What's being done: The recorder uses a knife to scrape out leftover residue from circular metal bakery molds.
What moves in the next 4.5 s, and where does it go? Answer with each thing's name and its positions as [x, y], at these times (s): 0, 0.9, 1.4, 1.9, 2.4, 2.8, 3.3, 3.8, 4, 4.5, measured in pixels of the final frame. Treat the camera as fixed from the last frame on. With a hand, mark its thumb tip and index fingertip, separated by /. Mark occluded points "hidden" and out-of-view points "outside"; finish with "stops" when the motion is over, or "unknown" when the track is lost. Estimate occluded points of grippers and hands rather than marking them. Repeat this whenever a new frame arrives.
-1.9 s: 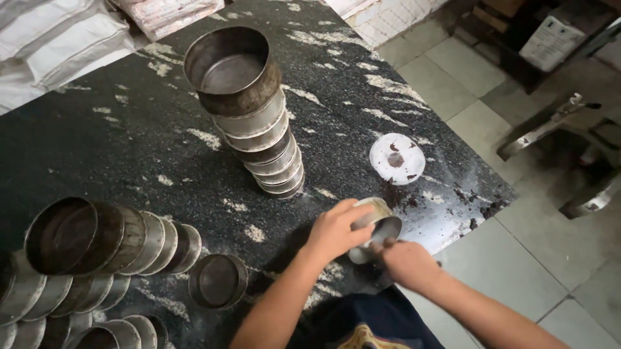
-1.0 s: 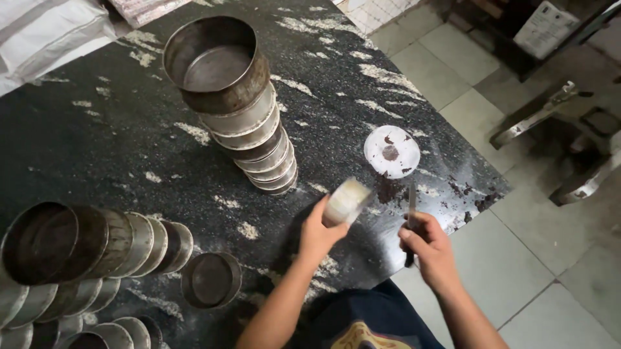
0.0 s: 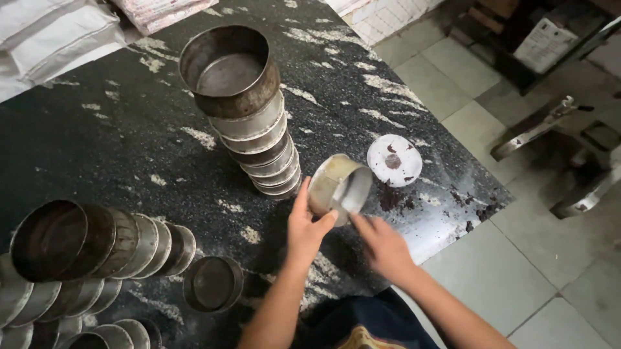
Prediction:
small silver round metal mold: [340, 189] [319, 190] [349, 201] [340, 213] [345, 201] [354, 199] [329, 188] [330, 210] [338, 219] [328, 232]
black-handled knife: [350, 215] [393, 210] [369, 221] [375, 222] [380, 224] [361, 254] [371, 252] [406, 215] [413, 225] [350, 276]
left hand: [335, 215]/[312, 179] [313, 207]/[288, 180] [337, 224]/[321, 194] [333, 225]/[327, 195] [343, 222]/[323, 181] [345, 225]/[332, 192] [327, 214]/[303, 187] [331, 236]/[327, 213] [321, 232]/[313, 208] [314, 203]/[327, 195]
right hand: [366, 248]/[356, 215] [385, 234]/[384, 210] [371, 215]/[362, 218] [382, 236]/[371, 223] [386, 243]/[387, 223] [359, 251]/[349, 237] [385, 278]/[370, 247] [408, 237]/[410, 213] [408, 245]/[408, 232] [359, 281]/[365, 278]

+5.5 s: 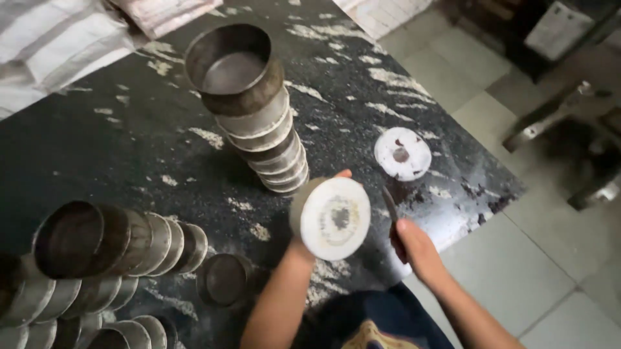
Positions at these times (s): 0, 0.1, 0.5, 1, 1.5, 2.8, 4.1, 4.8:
small silver round metal mold: [331, 217] [332, 223] [324, 234] [341, 242] [343, 236] [330, 260] [304, 284] [321, 267]
black-handled knife: [394, 215] [392, 216] [386, 222] [392, 204] [389, 218] [375, 216] [481, 225] [486, 240]
left hand: [317, 179]/[332, 176] [321, 182]/[336, 179] [338, 212]/[348, 210] [343, 204]/[353, 172] [351, 213]/[367, 206] [341, 220]/[352, 199] [316, 231]/[319, 207] [326, 232]/[333, 201]
right hand: [399, 225]/[394, 244] [384, 251]/[388, 264] [381, 232]/[389, 233] [398, 208]/[396, 228] [390, 228]/[399, 232] [374, 224]/[382, 226] [483, 233]/[491, 236] [487, 241]/[483, 260]

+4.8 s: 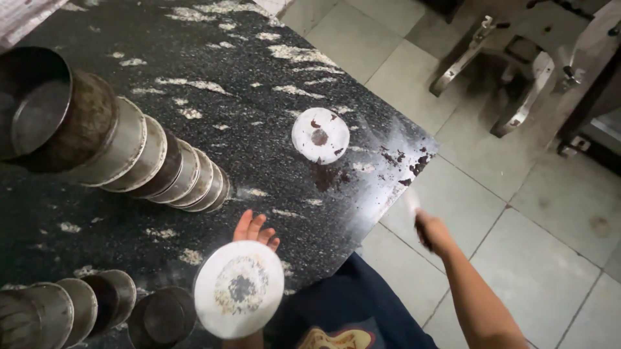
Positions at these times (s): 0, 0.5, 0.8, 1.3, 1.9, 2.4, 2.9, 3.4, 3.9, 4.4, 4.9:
small silver round metal mold: [239, 289] [259, 240] [257, 281] [241, 259] [235, 225] [248, 232] [247, 254] [245, 260] [245, 259] [214, 245] [250, 225]
black-handled knife: [416, 210] [383, 211] [316, 224] [323, 233] [323, 250] [290, 264] [284, 251] [289, 250] [297, 260] [304, 269] [300, 244]
left hand: [238, 250]/[246, 213] [253, 255]/[262, 237] [264, 256]/[272, 249] [241, 257]/[229, 237] [206, 243]/[212, 230] [236, 251]/[211, 236] [234, 273]/[208, 231] [243, 270]/[221, 230] [245, 263]/[236, 237] [219, 248]/[191, 225] [250, 246]/[227, 224]
right hand: [417, 212]/[416, 231] [380, 229]/[379, 231] [318, 229]/[328, 232] [329, 242]/[327, 254] [332, 258]/[331, 269] [287, 255]/[285, 260] [281, 272]/[270, 244] [289, 273]/[275, 241] [299, 276]/[271, 261] [307, 270]/[313, 280] [308, 252]/[309, 242]

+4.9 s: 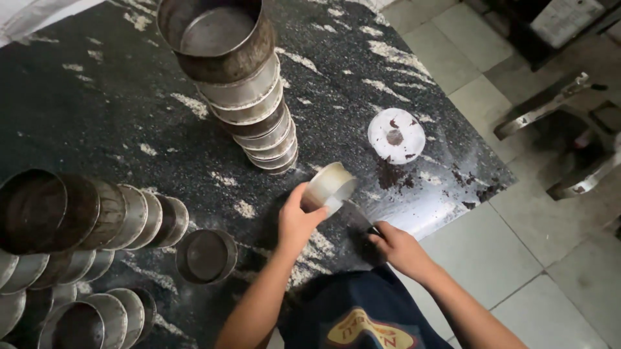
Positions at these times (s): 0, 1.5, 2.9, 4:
small silver round metal mold: [329, 190] [331, 166] [310, 179] [241, 193]
black-handled knife: [367, 223] [349, 200] [382, 222] [327, 250]
left hand: [325, 209]/[307, 183] [327, 186]/[307, 163] [276, 204]/[277, 185] [199, 217]/[188, 211]
right hand: [374, 232]/[374, 224] [355, 224]/[349, 195] [387, 234]/[391, 226] [336, 263]/[337, 251]

